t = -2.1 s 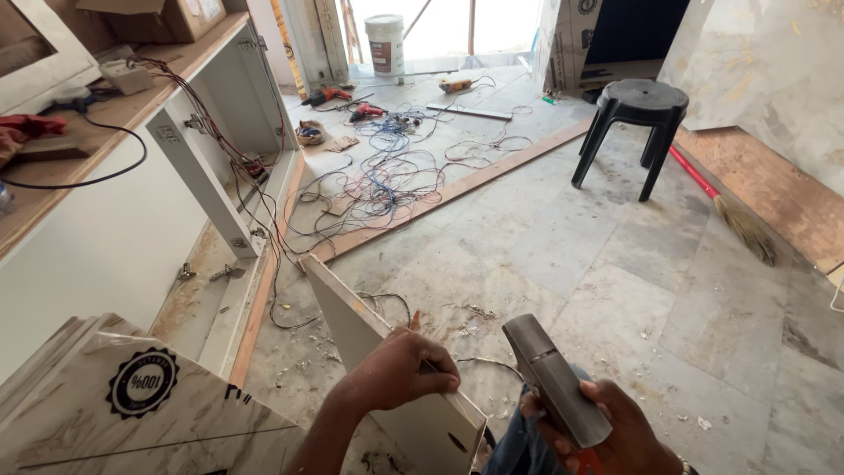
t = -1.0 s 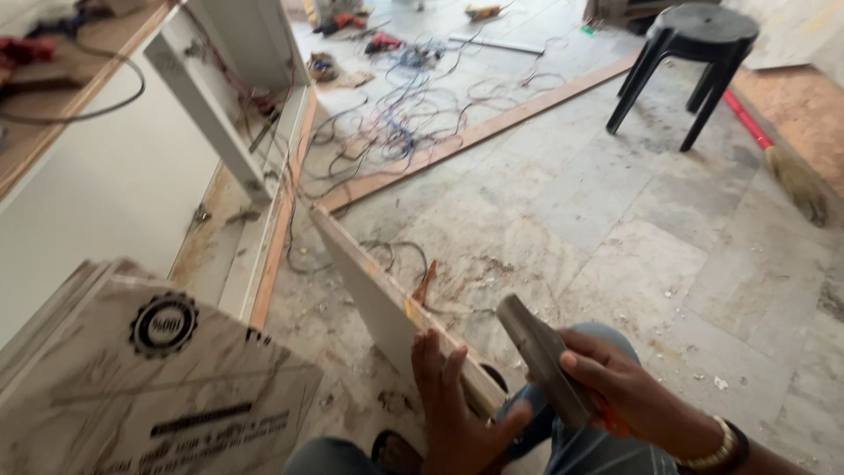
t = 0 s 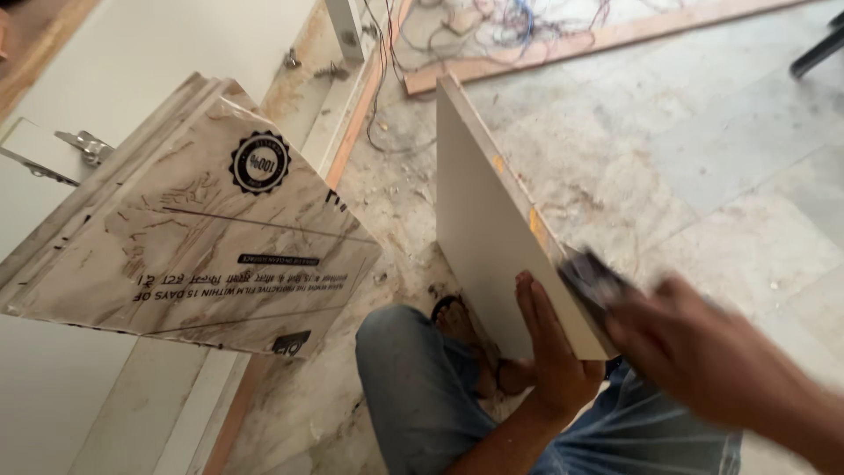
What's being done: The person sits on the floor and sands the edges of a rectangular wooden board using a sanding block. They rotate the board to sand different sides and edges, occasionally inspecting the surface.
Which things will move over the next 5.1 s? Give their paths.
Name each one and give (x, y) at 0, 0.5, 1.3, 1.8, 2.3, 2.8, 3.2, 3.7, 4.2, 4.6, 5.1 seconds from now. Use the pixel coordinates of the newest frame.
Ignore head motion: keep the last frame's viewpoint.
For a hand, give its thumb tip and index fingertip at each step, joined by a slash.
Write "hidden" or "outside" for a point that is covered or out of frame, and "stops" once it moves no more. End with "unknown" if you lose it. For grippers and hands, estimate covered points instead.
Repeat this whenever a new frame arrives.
white laminated wooden board: (494, 231) (499, 237) (500, 226) (502, 224) (509, 232) (507, 222) (505, 222) (515, 230) (506, 231) (505, 225) (512, 229)
small black and red hand plane: (609, 303) (494, 143) (460, 78) (654, 377) (526, 177) (537, 195) (627, 353) (533, 191) (531, 196) (643, 365) (533, 184)
left hand: (593, 332)/(534, 287) (590, 332)/(537, 289) (594, 329)/(545, 286) (597, 332)/(545, 288) (598, 328)/(547, 283) (601, 322)/(550, 280) (607, 331)/(548, 285) stops
right hand: (612, 325)/(617, 314) (490, 127)/(490, 136) (447, 71)/(456, 75) (646, 402)/(639, 360) (526, 186)/(538, 186) (551, 220)/(566, 217) (622, 381)/(613, 348) (531, 212)/(540, 215) (537, 214)/(550, 216) (630, 386)/(619, 365) (525, 201)/(536, 205)

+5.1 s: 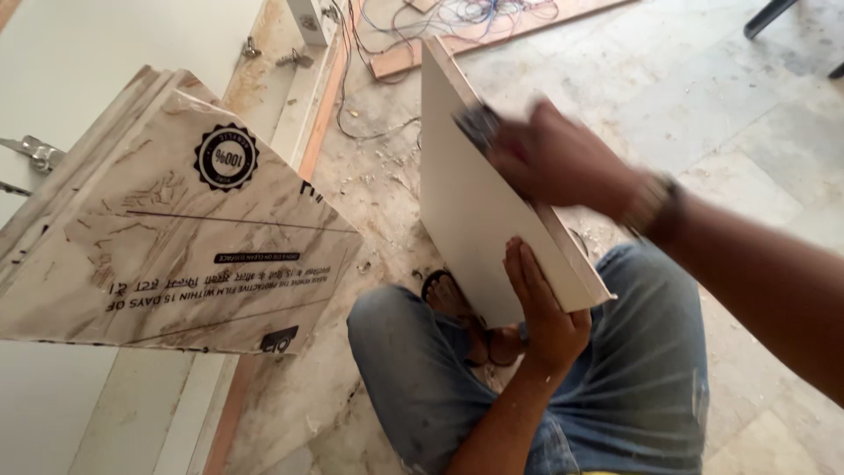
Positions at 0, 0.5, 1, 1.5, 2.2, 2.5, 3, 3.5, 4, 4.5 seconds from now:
white laminated wooden board: (485, 201) (483, 201) (486, 181) (480, 189) (476, 187) (471, 183) (482, 170) (491, 176) (492, 191) (492, 195)
small black and red hand plane: (501, 152) (504, 163) (640, 320) (547, 236) (574, 135) (596, 224) (624, 243) (639, 281) (541, 157) (521, 163)
left hand: (575, 286)/(521, 249) (571, 283)/(516, 246) (568, 281)/(515, 245) (565, 286)/(508, 248) (564, 278)/(508, 245) (589, 311)/(544, 252) (590, 290)/(547, 252) (602, 264)/(543, 220) (592, 261)/(544, 222) (588, 267)/(535, 228)
right hand: (495, 171)/(507, 173) (499, 180)/(508, 175) (621, 338)/(610, 310) (550, 256)/(546, 249) (573, 125)/(566, 132) (607, 210)/(600, 218) (637, 237)/(621, 241) (638, 313)/(635, 284) (545, 179)/(554, 170) (533, 186)/(541, 169)

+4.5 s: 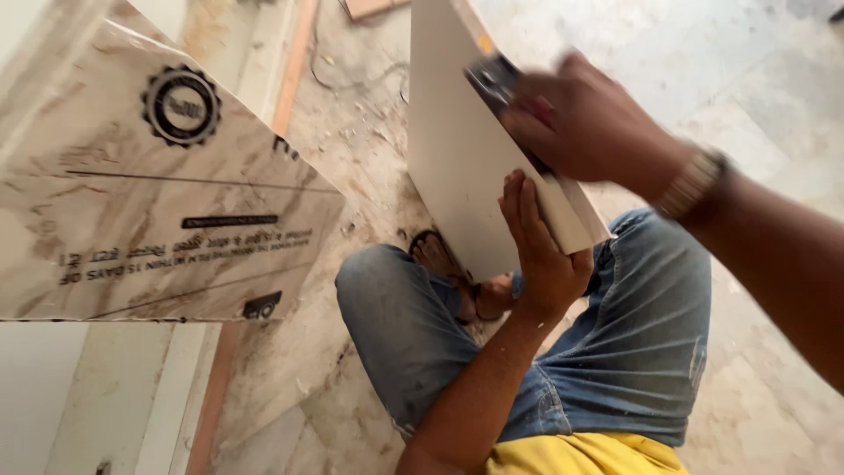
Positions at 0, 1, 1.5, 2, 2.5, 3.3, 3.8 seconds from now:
white laminated wooden board: (481, 145) (472, 131) (477, 131) (470, 124) (468, 130) (497, 116) (497, 125)
small black and red hand plane: (514, 108) (572, 176) (479, 42) (577, 199) (504, 62) (633, 235) (535, 61)
left hand: (581, 224)/(527, 182) (577, 225)/(523, 181) (569, 223)/(519, 179) (577, 225)/(518, 181) (565, 221)/(495, 177) (580, 212)/(532, 167) (586, 219)/(536, 174)
right hand: (527, 135)/(536, 116) (575, 210)/(577, 197) (467, 50)/(475, 34) (574, 228)/(571, 197) (508, 68)/(513, 66) (628, 263)/(625, 243) (532, 82)/(538, 72)

